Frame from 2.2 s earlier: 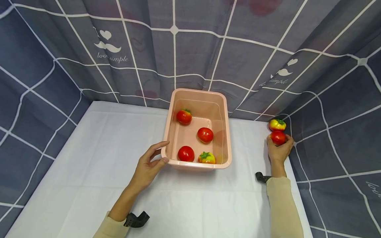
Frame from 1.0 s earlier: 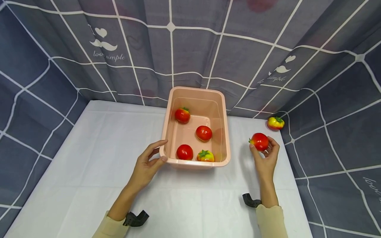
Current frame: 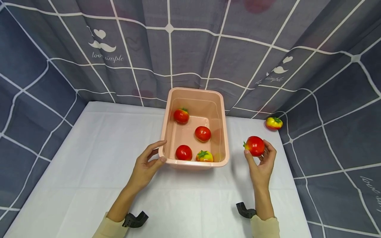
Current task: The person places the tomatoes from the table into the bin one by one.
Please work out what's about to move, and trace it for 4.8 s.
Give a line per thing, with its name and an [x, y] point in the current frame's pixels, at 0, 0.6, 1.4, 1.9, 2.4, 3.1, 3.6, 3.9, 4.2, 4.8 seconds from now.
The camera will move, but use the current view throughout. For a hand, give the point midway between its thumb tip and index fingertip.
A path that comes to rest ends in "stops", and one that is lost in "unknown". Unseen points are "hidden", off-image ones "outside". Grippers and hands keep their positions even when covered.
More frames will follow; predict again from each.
red and yellow tomato: [255, 146] [233, 136] [222, 137] [201, 143] [180, 128] stops
right hand: [256, 147] [233, 137] [222, 138] [221, 139] [222, 140] [241, 135] [256, 135] [265, 132] [273, 130] [277, 124]

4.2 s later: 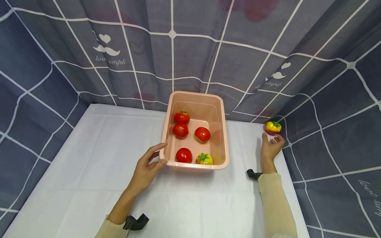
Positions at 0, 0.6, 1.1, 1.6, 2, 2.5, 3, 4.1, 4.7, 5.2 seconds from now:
red and yellow tomato: [273, 128] [274, 127] [274, 127] [274, 127] [275, 129] [272, 134] [267, 142] [262, 146] [236, 140] [220, 144]
right hand: [272, 134] [276, 128] [276, 126] [275, 126] [277, 128] [273, 133] [269, 141] [262, 146] [235, 142] [219, 144]

